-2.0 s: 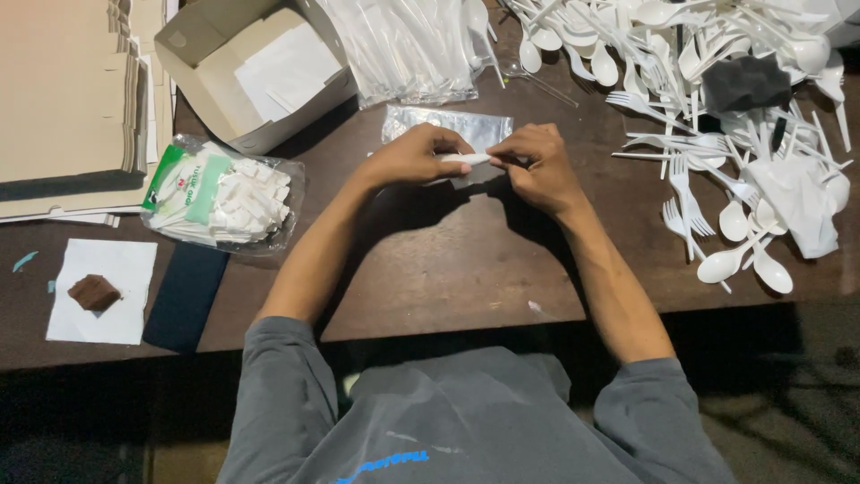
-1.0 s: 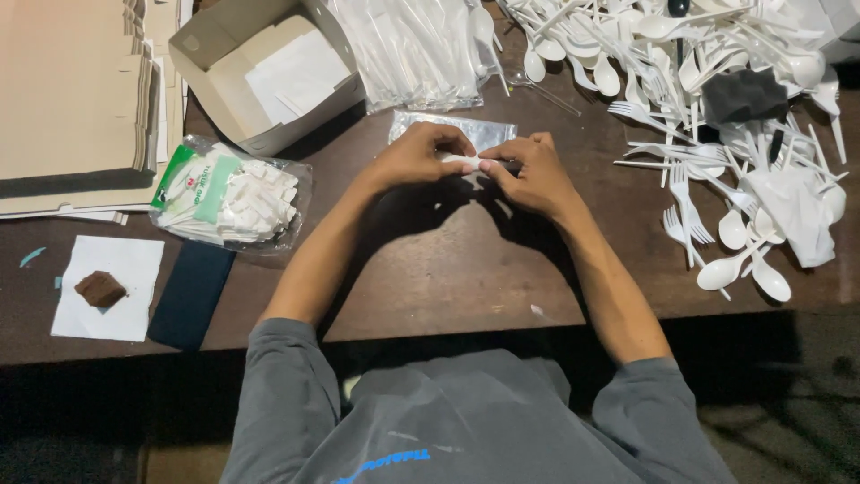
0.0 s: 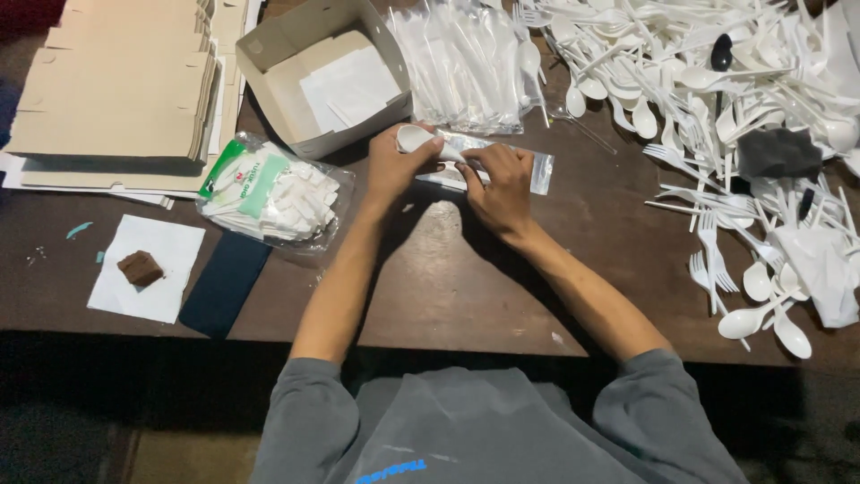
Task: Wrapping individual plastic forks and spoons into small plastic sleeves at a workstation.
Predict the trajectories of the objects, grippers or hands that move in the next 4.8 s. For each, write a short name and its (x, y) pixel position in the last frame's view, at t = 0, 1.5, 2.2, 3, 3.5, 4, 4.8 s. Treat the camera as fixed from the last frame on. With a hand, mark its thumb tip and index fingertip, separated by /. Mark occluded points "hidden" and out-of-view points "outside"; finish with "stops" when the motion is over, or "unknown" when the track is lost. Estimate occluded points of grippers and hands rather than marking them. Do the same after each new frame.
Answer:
napkin-wrapped white plastic cutlery: (441, 149) (370, 99) (424, 51) (444, 68) (476, 85) (498, 91) (507, 138)
clear plastic sleeve: (500, 161) (493, 146) (518, 128) (516, 132) (509, 135) (511, 124) (517, 144)
left hand: (446, 145)/(431, 133) (355, 88)/(342, 78) (410, 34)/(395, 14) (443, 50)/(416, 34) (479, 73)/(454, 59) (483, 56)/(478, 52) (507, 68)/(511, 74)
right hand: (457, 166)/(461, 156) (483, 117)/(480, 110) (498, 97)/(500, 104) (498, 110)/(500, 106) (487, 108)/(496, 116) (491, 101)/(496, 108) (502, 89)/(503, 90)

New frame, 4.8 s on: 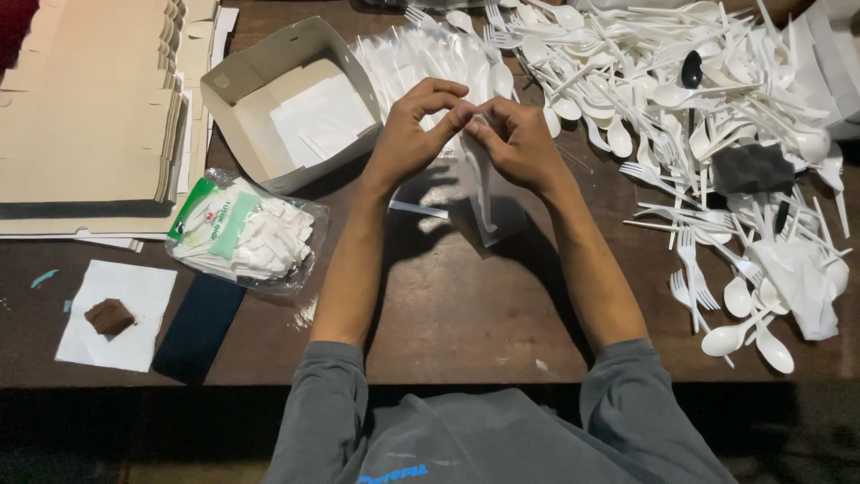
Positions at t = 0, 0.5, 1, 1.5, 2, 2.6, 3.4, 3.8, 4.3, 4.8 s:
napkin-wrapped white plastic cutlery: (477, 175) (477, 141) (424, 133) (372, 127) (386, 138) (416, 152) (415, 159) (418, 153) (414, 154) (435, 152)
clear plastic sleeve: (486, 181) (480, 141) (423, 133) (374, 123) (385, 139) (416, 152) (417, 159) (422, 153) (419, 154) (440, 152)
paper-wrapped toothpick: (418, 210) (418, 210) (418, 210) (399, 214) (410, 209) (493, 68) (467, 101) (451, 122) (442, 140) (461, 142)
left hand: (470, 110)/(476, 112) (473, 126)/(468, 92) (430, 117)/(420, 103) (381, 95)/(370, 89) (404, 107)/(394, 101) (436, 122)/(429, 122) (442, 119)/(437, 127) (437, 115)/(423, 128) (439, 118)/(437, 122) (447, 126)/(446, 117)
right hand: (469, 125)/(471, 125) (483, 100)/(484, 97) (490, 98)/(478, 91) (405, 219)/(415, 217) (416, 216)/(433, 213) (490, 64)/(497, 19) (471, 80)/(480, 63) (470, 72)/(469, 75) (464, 86)/(460, 118) (459, 86)/(467, 93)

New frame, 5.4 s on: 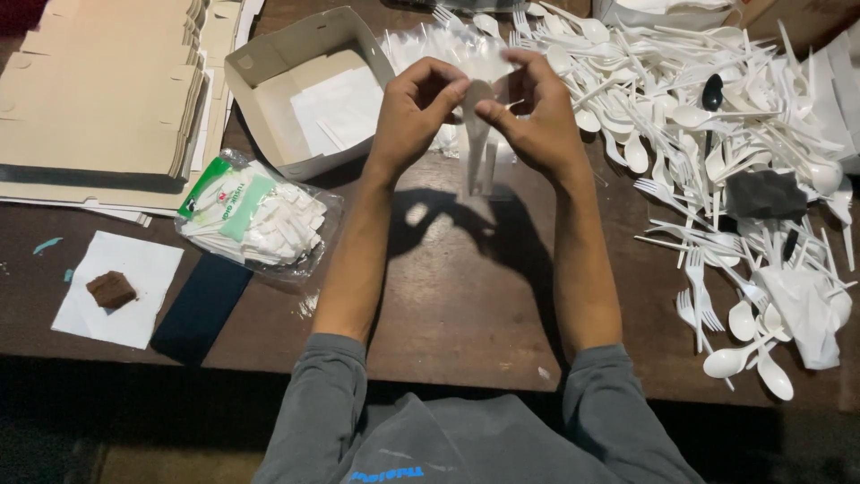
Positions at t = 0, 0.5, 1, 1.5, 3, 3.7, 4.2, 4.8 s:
napkin-wrapped white plastic cutlery: (476, 136) (455, 118) (391, 89) (413, 90) hidden hidden hidden hidden
clear plastic sleeve: (484, 138) (459, 116) (392, 83) (414, 87) hidden hidden hidden hidden
paper-wrapped toothpick: hidden hidden hidden hidden hidden (395, 183) (405, 193) (410, 195)
left hand: (469, 85)/(462, 87) (433, 61)/(421, 65) (357, 40)/(352, 48) (316, 38)/(317, 31) (241, 202)/(238, 186) (245, 197)/(239, 184) (246, 196)/(234, 182) (329, 138)/(331, 142)
right hand: (479, 103)/(499, 57) (459, 123)/(471, 96) (414, 135)/(426, 121) (430, 108)/(436, 102) (282, 246)/(272, 215) (397, 194)/(396, 193) (417, 200)/(415, 195) (344, 99)/(346, 89)

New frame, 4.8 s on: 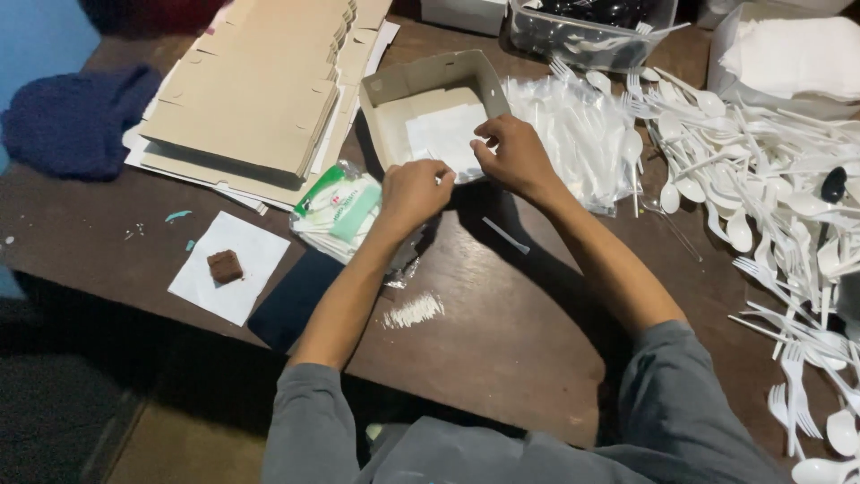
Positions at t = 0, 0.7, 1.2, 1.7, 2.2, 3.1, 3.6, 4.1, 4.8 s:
white paper napkin: (445, 137) (439, 133) (453, 130) (449, 111) (454, 134) (610, 277) (589, 282) (603, 275) (576, 281)
left hand: (453, 174)/(450, 177) (451, 178)/(443, 193) (450, 178)/(448, 185) (436, 160)/(420, 147) (419, 148)/(416, 145) (582, 277)/(587, 239) (612, 307)/(612, 274) (613, 295)/(602, 254) (407, 167)/(395, 146)
right hand: (476, 142)/(478, 133) (466, 134)/(468, 105) (475, 121)/(478, 93) (486, 100)/(496, 101) (486, 115)/(500, 86) (655, 269)/(689, 215) (613, 282)/(625, 255) (628, 256)/(646, 234) (431, 137)/(442, 145)

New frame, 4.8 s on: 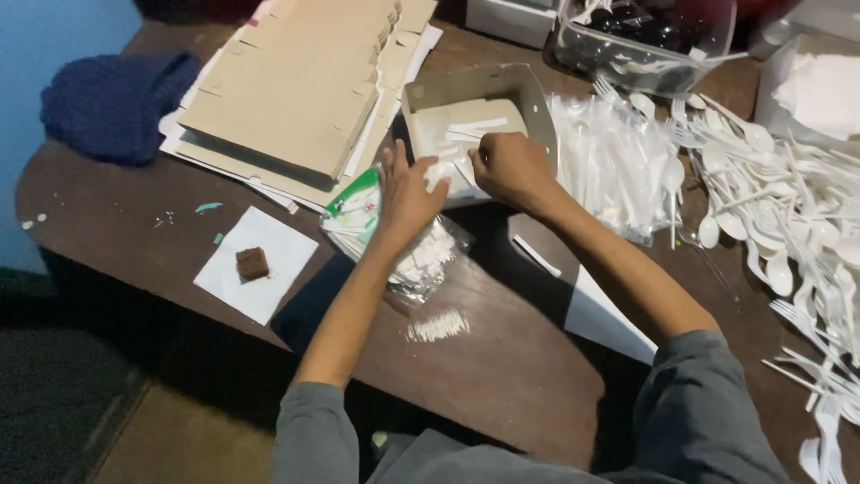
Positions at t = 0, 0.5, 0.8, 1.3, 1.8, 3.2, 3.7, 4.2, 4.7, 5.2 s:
clear plastic sleeve: hidden hidden hidden (430, 136) (503, 70) (691, 271) (658, 266) (706, 285) stops
left hand: (448, 182)/(436, 159) (448, 180)/(429, 160) (447, 179)/(428, 158) (450, 185)/(428, 160) (462, 206)/(439, 164) (617, 215)/(626, 194) (589, 245)/(589, 238) (661, 248)/(656, 246) (751, 325)/(745, 314) (829, 343)/outside
right hand: (475, 154)/(485, 162) (448, 159)/(458, 149) (444, 163)/(454, 146) (447, 151)/(457, 146) (501, 80)/(494, 76) (691, 263)/(694, 240) (686, 252)/(688, 240) (773, 270)/(776, 267) (788, 303)/(793, 299) outside

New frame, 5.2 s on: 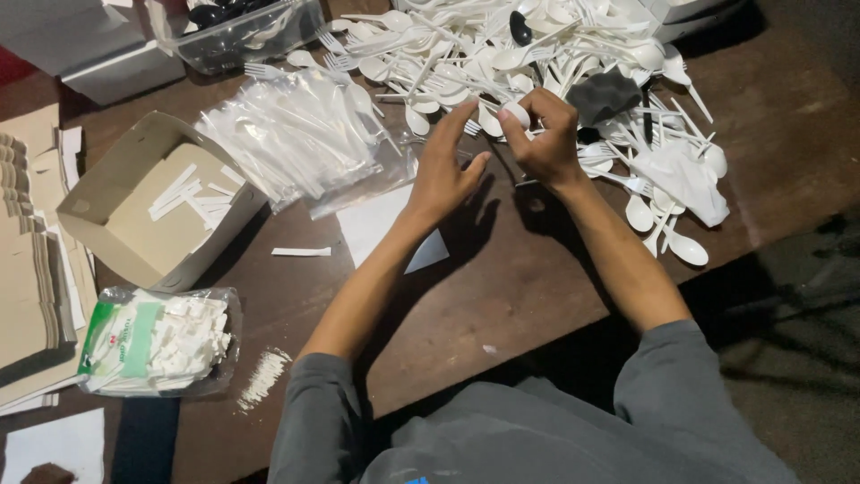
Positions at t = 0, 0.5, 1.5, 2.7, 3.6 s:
white plastic spoon: (527, 126) (358, 161) (379, 236) (391, 241) (368, 257)
white plastic fork: hidden hidden hidden (510, 114) (331, 209)
left hand: (487, 153)/(477, 99) (382, 164)/(360, 156) (366, 227)/(346, 214) (368, 213)/(367, 211) (330, 213)/(324, 214)
right hand: (500, 108)/(520, 126) (386, 182)/(389, 173) (403, 239)/(414, 243) (512, 119)/(513, 114) (331, 222)/(334, 193)

